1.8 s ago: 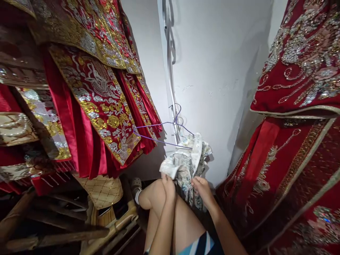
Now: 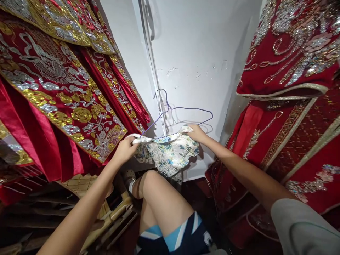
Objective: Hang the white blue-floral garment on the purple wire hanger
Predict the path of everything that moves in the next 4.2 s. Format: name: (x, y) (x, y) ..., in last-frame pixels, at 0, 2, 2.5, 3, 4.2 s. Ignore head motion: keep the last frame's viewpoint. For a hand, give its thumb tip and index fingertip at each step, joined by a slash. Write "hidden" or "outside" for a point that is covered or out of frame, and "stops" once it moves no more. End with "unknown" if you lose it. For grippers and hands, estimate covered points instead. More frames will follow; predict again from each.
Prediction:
white blue-floral garment: (167, 152) hidden (160, 151) (164, 157) (169, 149)
purple wire hanger: (175, 116) hidden hidden (154, 123) (154, 123)
right hand: (184, 134)/(181, 134) (221, 231)/(182, 172) (189, 188)/(178, 179) (178, 169)/(180, 174) (171, 170)/(174, 176)

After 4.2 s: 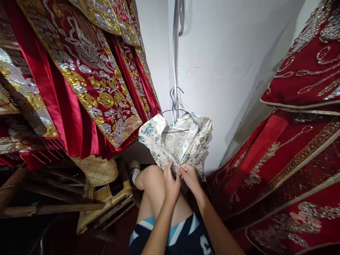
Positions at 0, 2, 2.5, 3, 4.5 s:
white blue-floral garment: (176, 145) (201, 167) (198, 169) (195, 171) (178, 149)
left hand: (177, 173)/(174, 165) (193, 163)/(196, 166) (184, 150)/(195, 156) (172, 185)/(168, 182) (154, 130)/(157, 129)
right hand: (177, 166)/(179, 172) (194, 167)/(191, 170) unknown

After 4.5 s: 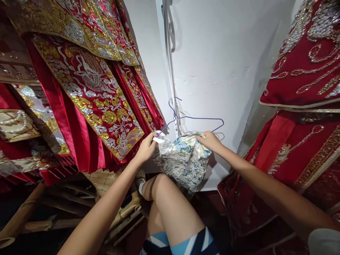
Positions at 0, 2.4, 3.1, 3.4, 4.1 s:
white blue-floral garment: (182, 157) (177, 149) (177, 150) (178, 151) (177, 154)
purple wire hanger: (182, 124) (182, 119) (174, 127) stops
right hand: (197, 137)/(203, 142) (204, 138)/(206, 123) (177, 165)/(179, 170) (177, 172)/(178, 180) (187, 173)/(189, 181)

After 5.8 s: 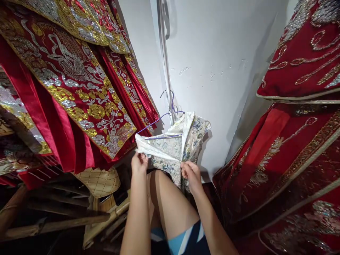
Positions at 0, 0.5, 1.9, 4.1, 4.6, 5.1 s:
white blue-floral garment: (175, 149) (196, 182) (177, 157) (121, 178) (168, 150) (171, 155)
left hand: (140, 146)/(142, 147) (193, 160)/(196, 163) (153, 129)/(148, 135) unknown
right hand: (182, 163)/(184, 170) (197, 159)/(183, 164) (200, 136)/(200, 125) (205, 201)/(189, 191) (197, 197)/(185, 195) (183, 168)/(186, 174)

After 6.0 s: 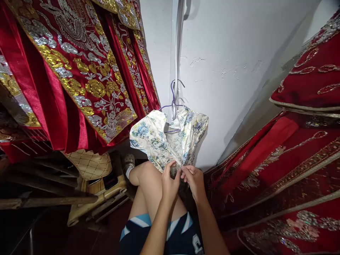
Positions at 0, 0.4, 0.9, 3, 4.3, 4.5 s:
white blue-floral garment: (170, 142) (176, 140) (174, 140) (168, 148) (199, 191) (196, 179)
left hand: (177, 169)/(176, 165) (177, 167)/(176, 165) (173, 168)/(174, 168) (137, 142)/(138, 151) (194, 181)/(192, 178) (182, 181)/(172, 176)
right hand: (182, 167)/(181, 171) (176, 166)/(174, 169) (175, 167)/(174, 172) (179, 160)/(180, 165) (192, 186)/(192, 180) (200, 166)/(204, 169)

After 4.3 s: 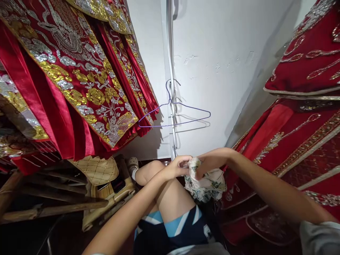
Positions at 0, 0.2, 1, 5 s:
white blue-floral garment: (205, 183) (201, 172) (173, 147) (179, 143)
left hand: (199, 174)/(197, 172) (187, 176)/(178, 172) (141, 135)/(143, 137) (164, 154)/(165, 153)
right hand: (197, 178)/(197, 173) (203, 159)/(208, 161) (192, 125)/(197, 130) (218, 122)/(213, 122)

